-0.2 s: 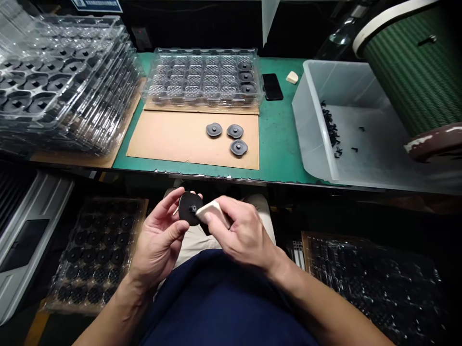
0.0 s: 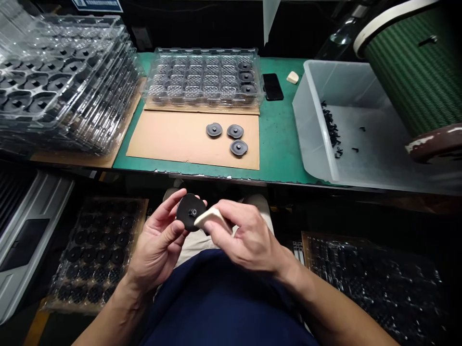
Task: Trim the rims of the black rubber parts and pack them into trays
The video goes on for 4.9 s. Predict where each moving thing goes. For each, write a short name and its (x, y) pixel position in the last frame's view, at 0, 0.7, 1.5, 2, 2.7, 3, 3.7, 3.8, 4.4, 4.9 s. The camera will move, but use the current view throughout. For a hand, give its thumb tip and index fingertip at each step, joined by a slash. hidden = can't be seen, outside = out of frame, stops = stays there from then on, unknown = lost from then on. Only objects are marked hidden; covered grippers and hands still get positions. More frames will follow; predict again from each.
black rubber disc: (191, 212) (197, 243) (186, 209) (191, 242) (194, 206) (192, 214) (205, 232) (205, 229) (206, 231) (225, 215)
cream sanding block: (210, 218) (203, 229) (209, 215) (199, 228) (203, 212) (211, 207) (236, 196) (240, 197) (257, 193) (276, 177)
left hand: (183, 218)/(180, 191) (190, 221)/(200, 229) (187, 224)/(176, 193) (183, 222)/(195, 229) (197, 225)/(185, 195) (188, 224)/(181, 194) (200, 219)/(213, 212) (204, 217)/(213, 211) (217, 213)/(211, 214) (238, 217)/(226, 202)
right hand: (210, 219)/(222, 230) (212, 231)/(203, 228) (207, 216)/(217, 231) (204, 234)/(201, 229) (201, 216)/(210, 229) (212, 211)/(218, 222) (234, 203)/(226, 199) (239, 200)/(233, 200) (256, 194)/(257, 204) (276, 176)/(270, 184)

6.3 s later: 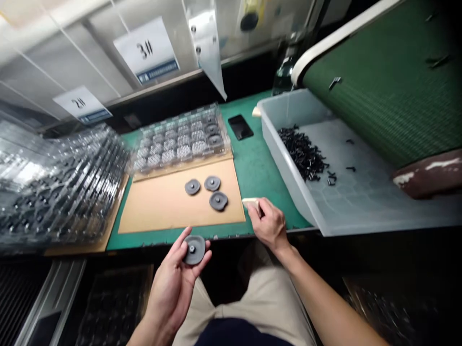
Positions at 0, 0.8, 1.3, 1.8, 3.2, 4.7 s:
black rubber disc: (193, 250) (194, 117) (209, 110) stops
black rubber disc: (192, 187) (192, 187) (192, 187) (192, 187) (178, 327) outside
cream sanding block: (251, 204) (249, 205) (250, 205) (251, 205) (194, 300) (168, 340)
left hand: (190, 242)/(189, 228) (194, 110)/(189, 112) (210, 104)/(206, 104) (197, 110)/(197, 107) outside/(181, 287) outside/(141, 314)

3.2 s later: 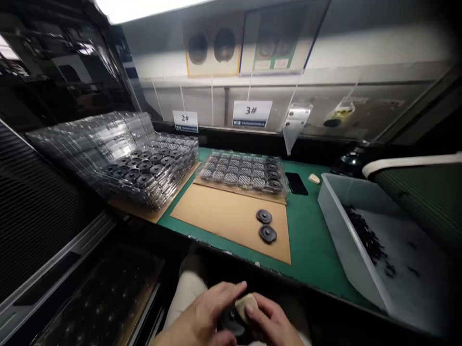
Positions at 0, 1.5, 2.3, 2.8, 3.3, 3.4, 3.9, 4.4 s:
black rubber disc: (232, 320) (226, 317) (229, 321) (226, 324) (227, 331) (229, 338) (221, 305) (221, 310)
cream sanding block: (245, 307) (255, 312) (256, 331) (251, 311) (253, 321) (244, 317) (255, 312) (252, 323)
left hand: outside/(246, 285) (228, 327)/(224, 284) (228, 330)/(228, 286) (219, 302)/(230, 292) (224, 301)/(234, 300) (224, 303)/(234, 309) (217, 285)/(226, 276) (217, 292)/(225, 279)
right hand: (246, 301)/(241, 314) (260, 324)/(262, 341) (256, 337)/outside (257, 328)/(260, 341) (254, 331)/outside (252, 329)/(251, 337) (257, 323)/(261, 343) (254, 326)/(259, 345)

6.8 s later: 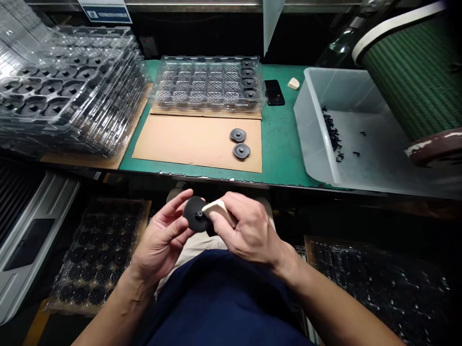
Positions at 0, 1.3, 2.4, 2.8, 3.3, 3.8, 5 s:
black rubber disc: (197, 214) (192, 219) (198, 241) (198, 220) (194, 232) (200, 212) (246, 87)
cream sanding block: (216, 210) (204, 209) (196, 226) (224, 225) (230, 225) (265, 181) (273, 161)
left hand: (190, 217)/(188, 193) (181, 213)/(189, 200) (186, 227)/(200, 211) (199, 213)/(200, 196) (202, 208)/(205, 211) (216, 206)/(206, 193) (238, 82)/(241, 77)
right hand: (211, 215)/(222, 226) (207, 218)/(210, 221) (203, 229)/(195, 223) (222, 214)/(226, 226) (226, 213)/(227, 224) (267, 168)/(261, 180) (270, 159)/(270, 161)

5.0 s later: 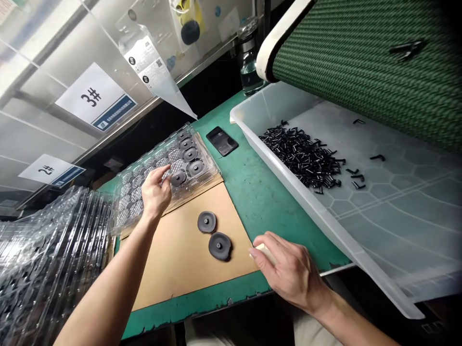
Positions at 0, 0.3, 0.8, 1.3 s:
left hand: (169, 177)/(171, 167) (193, 213)/(195, 205) (176, 176)/(179, 174) (179, 176)/(174, 178)

